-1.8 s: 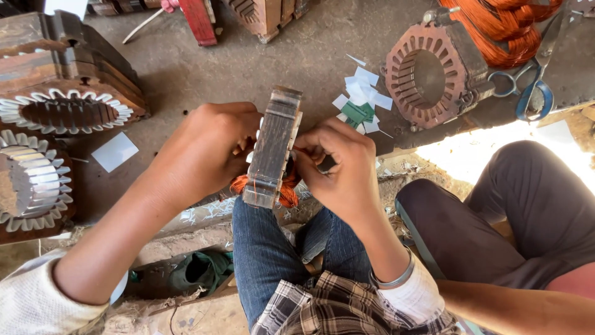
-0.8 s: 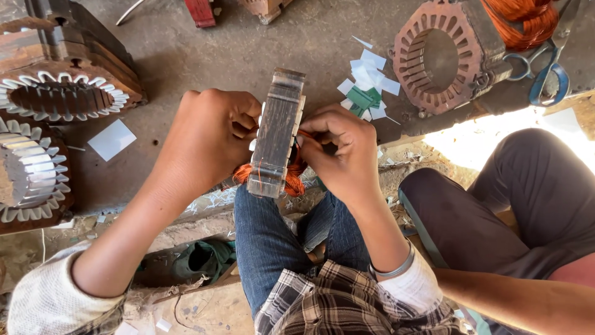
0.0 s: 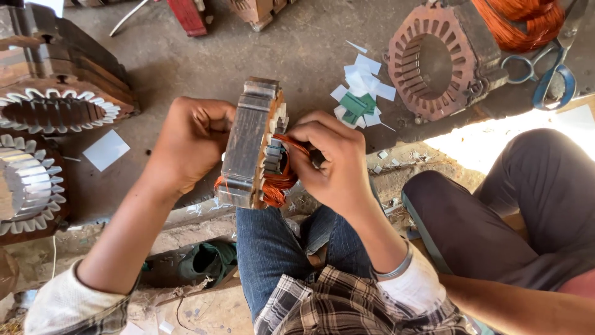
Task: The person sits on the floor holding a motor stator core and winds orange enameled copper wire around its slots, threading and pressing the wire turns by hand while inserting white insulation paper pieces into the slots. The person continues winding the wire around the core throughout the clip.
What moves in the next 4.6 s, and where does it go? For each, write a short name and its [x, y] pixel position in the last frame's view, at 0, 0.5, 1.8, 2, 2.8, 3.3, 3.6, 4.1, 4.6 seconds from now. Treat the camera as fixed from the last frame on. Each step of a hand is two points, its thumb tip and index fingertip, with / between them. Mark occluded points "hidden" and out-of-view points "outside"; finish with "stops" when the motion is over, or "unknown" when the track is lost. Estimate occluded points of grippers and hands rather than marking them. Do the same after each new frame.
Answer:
laminated steel stator core with paper-lined slots: [249, 143] [257, 141] [247, 152] [249, 150] [259, 150] [263, 151] [263, 149] [258, 151] [266, 149]
left hand: [249, 144]/[257, 131] [228, 142]/[240, 135] [241, 134]/[248, 123] [240, 130]/[248, 121] [246, 144]/[257, 129] [233, 146]/[240, 142] [238, 166]/[244, 132] [239, 139]/[247, 131] [227, 141]/[243, 123]
right hand: [295, 145]/[292, 138] [288, 138]/[287, 134] [295, 144]/[291, 131] [293, 142]/[293, 134] [292, 139]/[296, 136] [293, 141]/[305, 143] [294, 144]/[302, 144] [290, 142]/[300, 145] [301, 147]/[308, 149]

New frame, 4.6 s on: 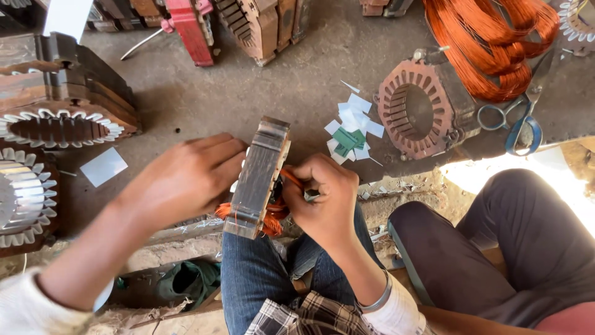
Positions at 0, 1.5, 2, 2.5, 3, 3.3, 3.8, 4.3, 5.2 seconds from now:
orange copper wire coil: [276, 212] [278, 213] [275, 219] [274, 218] [284, 220] [283, 220] [283, 221] [285, 228] [281, 227]
left hand: [220, 168]/[237, 153] [204, 153]/[201, 137] [236, 183]/[254, 161] [229, 182]/[253, 160] [233, 187]/[249, 163] [233, 184]/[256, 160] [237, 176]/[243, 163] [236, 174]/[243, 171] [233, 188]/[243, 174]
right hand: [291, 178]/[297, 180] [289, 176]/[295, 181] [286, 184]/[290, 178] [283, 184]/[281, 173] [289, 180]/[283, 173] [292, 180]/[284, 174] [291, 177]/[284, 169] [293, 182]/[285, 170] [290, 183]/[281, 173]

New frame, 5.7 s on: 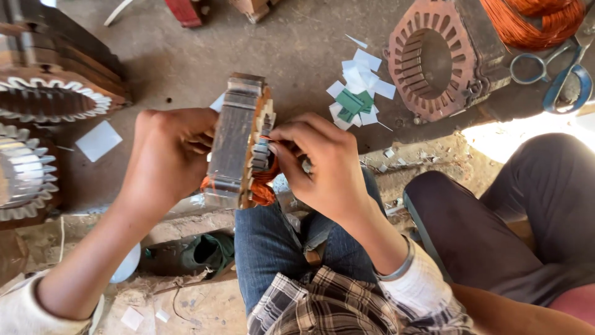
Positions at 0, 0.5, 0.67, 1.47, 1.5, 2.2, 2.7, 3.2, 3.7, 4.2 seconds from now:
laminated steel stator core with paper-lined slots: [237, 141] [254, 142] [251, 146] [260, 147] [259, 147] [268, 158] [265, 161] [267, 159] [268, 159] [263, 156]
orange copper wire coil: [264, 187] [275, 190] [262, 193] [270, 197] [269, 197] [286, 204] [281, 205] [281, 207] [281, 207] [282, 199]
left hand: [215, 141]/[231, 128] [239, 133]/[251, 120] [244, 129]/[257, 116] [248, 131]/[264, 109] [249, 132]/[267, 102] [260, 147]/[277, 112] [265, 148]/[275, 116] [259, 144]/[274, 112] [254, 143]/[278, 114] [238, 143]/[264, 103]
right hand: [280, 146]/[274, 136] [290, 142]/[281, 135] [286, 146]/[283, 138] [294, 148]/[287, 131] [294, 149]/[286, 131] [287, 150]/[284, 141] [296, 156]/[287, 150] [293, 159]/[281, 143] [288, 151]/[284, 148] [266, 83]/[227, 73]

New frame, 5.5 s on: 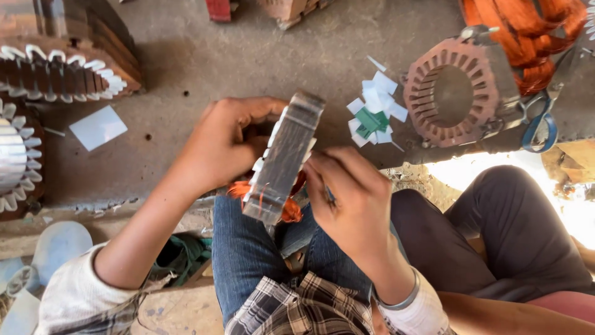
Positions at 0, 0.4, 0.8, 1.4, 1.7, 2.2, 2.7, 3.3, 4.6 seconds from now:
orange copper wire coil: [291, 208] [295, 213] [246, 193] [245, 192] [246, 190] [244, 197] [286, 209] [290, 204] [299, 203]
left hand: [272, 143]/[297, 112] [268, 142]/[296, 110] [271, 147]/[291, 111] [269, 145]/[288, 109] [267, 145]/[288, 110] [272, 156]/[294, 111] [278, 167]/[301, 124] [277, 157]/[296, 113] [270, 153]/[299, 113]
right hand: [309, 166]/[310, 159] [316, 173]/[314, 166] [316, 179]/[311, 171] [313, 160]/[311, 156] [323, 159]/[313, 153] [312, 162]/[312, 156] [295, 166]/[307, 140] [316, 164]/[305, 156] [310, 157]/[305, 150]

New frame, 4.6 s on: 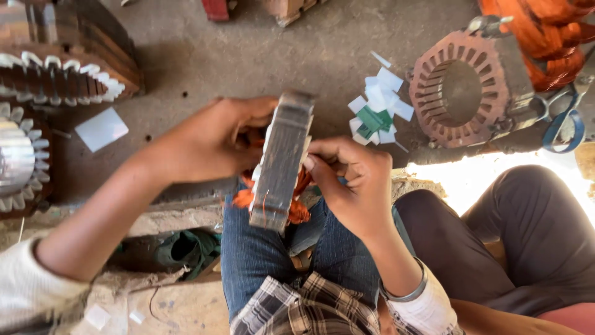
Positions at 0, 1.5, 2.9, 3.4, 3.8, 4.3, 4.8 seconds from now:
laminated steel stator core with paper-lined slots: [282, 161] [272, 162] [264, 159] [268, 153] [275, 150] [263, 149] [264, 149]
orange copper wire coil: [298, 205] [294, 188] [304, 133] [299, 124] [313, 124] [295, 176] [303, 130]
left hand: [270, 154]/[300, 113] [274, 232]/[237, 174] [241, 153]/[232, 131] [237, 154]/[240, 136] [249, 155]/[260, 133] [253, 166]/[259, 148] [242, 152]/[245, 145]
right hand: [310, 158]/[305, 151] [316, 137]/[298, 92] [297, 164]/[304, 161] [293, 163]/[301, 155] [300, 162]/[303, 148] [299, 152]/[295, 144] [301, 165]/[298, 157]

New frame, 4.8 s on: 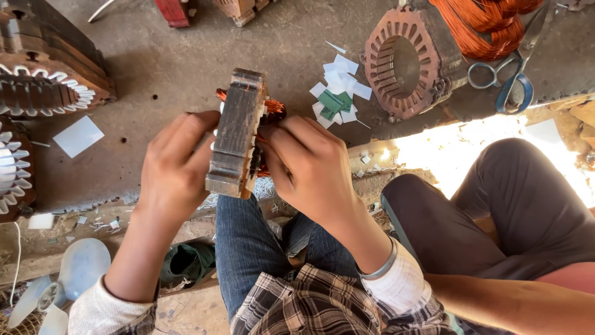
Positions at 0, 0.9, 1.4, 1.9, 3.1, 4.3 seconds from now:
laminated steel stator core with paper-lined slots: [237, 132] [239, 132] [240, 130] [237, 125] [243, 128] [246, 123]
orange copper wire coil: [271, 112] [267, 133] [269, 136] [268, 134] [269, 144] [215, 102]
left hand: [219, 139]/[220, 131] [227, 146]/[230, 127] [215, 142]/[226, 115] [212, 137]/[218, 119] [219, 137]/[221, 119] [190, 150]/[200, 117]
right hand: [272, 143]/[268, 134] [288, 143]/[277, 124] [295, 149]/[281, 146] [294, 131]/[288, 124] [267, 134]/[262, 125] [289, 133]/[279, 120]

